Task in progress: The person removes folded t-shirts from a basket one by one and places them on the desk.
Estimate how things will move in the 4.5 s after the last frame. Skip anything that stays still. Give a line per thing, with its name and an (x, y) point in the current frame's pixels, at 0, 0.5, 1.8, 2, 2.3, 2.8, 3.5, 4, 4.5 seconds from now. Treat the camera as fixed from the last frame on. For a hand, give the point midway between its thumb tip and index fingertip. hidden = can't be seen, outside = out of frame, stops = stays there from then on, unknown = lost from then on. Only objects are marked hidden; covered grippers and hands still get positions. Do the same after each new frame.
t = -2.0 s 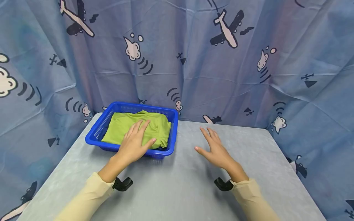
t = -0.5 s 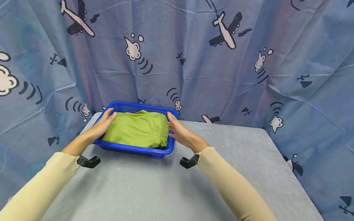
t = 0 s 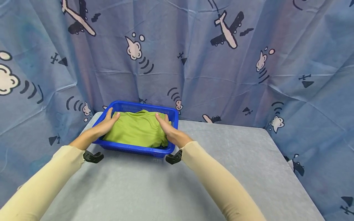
left hand: (123, 109) (122, 107) (132, 119) (132, 120) (130, 119) (132, 123) stops
right hand: (168, 114) (169, 115) (159, 122) (159, 123) (159, 121) (160, 122) (157, 125) stops

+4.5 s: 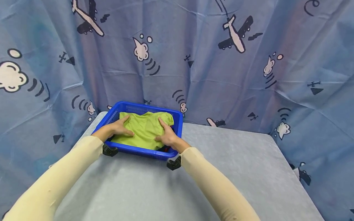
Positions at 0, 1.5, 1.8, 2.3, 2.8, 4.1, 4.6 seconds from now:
folded lime green t-shirt: (144, 130) (144, 127) (143, 128) (143, 129) (142, 129) (163, 118) (181, 117)
left hand: (138, 124) (138, 115) (139, 116) (140, 118) (139, 119) (156, 106) (174, 104)
right hand: (163, 128) (167, 125) (163, 126) (161, 125) (161, 130) (186, 112) (205, 112)

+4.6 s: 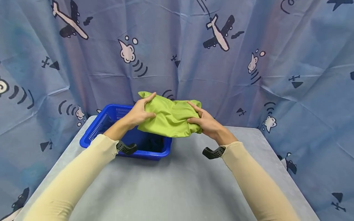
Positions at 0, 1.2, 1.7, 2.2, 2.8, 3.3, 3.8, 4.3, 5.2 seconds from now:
folded lime green t-shirt: (170, 117) (203, 121) (204, 127) (202, 131) (199, 134) stops
left hand: (162, 104) (193, 111) (196, 117) (196, 121) (195, 122) (194, 125) (195, 125) (199, 122) (192, 127)
right hand: (193, 110) (224, 114) (226, 121) (223, 125) (217, 128) (218, 129) (218, 131) (223, 128) (210, 129)

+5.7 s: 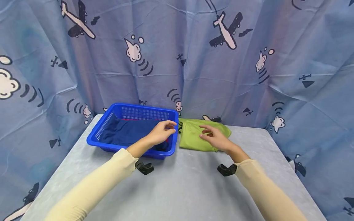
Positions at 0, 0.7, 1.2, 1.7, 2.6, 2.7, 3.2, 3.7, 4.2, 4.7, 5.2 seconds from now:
left hand: (182, 127) (159, 128) (134, 123) (124, 123) (123, 120) (124, 120) (129, 121) (125, 119) (130, 123) (130, 127) (125, 130)
right hand: (205, 131) (184, 130) (171, 126) (165, 125) (163, 127) unknown

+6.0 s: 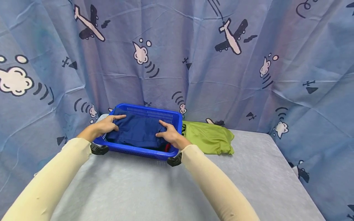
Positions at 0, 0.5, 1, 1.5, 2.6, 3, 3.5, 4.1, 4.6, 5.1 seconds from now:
folded navy blue t-shirt: (138, 130) (138, 132) (137, 132) (137, 133) (140, 126) (143, 125) (153, 125) (167, 126) (180, 129) (190, 132)
left hand: (129, 123) (130, 124) (130, 124) (130, 125) (130, 116) (131, 115) (140, 115) (152, 116) (163, 119) (174, 121)
right hand: (164, 128) (163, 133) (160, 131) (160, 131) (170, 121) (174, 118) (186, 117) (200, 118) (213, 122) (224, 124)

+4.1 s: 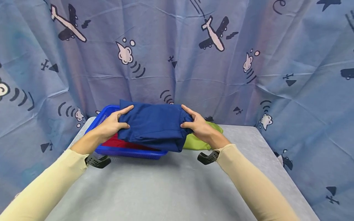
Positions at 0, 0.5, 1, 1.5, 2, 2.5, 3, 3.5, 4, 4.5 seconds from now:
folded navy blue t-shirt: (154, 125) (167, 128) (178, 130) (191, 129) (207, 131) (219, 138) (230, 142) (242, 146) (252, 151) (254, 158)
left hand: (139, 116) (150, 118) (161, 120) (174, 120) (190, 123) (202, 128) (213, 132) (224, 138) (233, 143) (238, 149)
right hand: (187, 115) (199, 118) (210, 120) (222, 121) (237, 123) (249, 129) (258, 133) (269, 136) (277, 139) (280, 145)

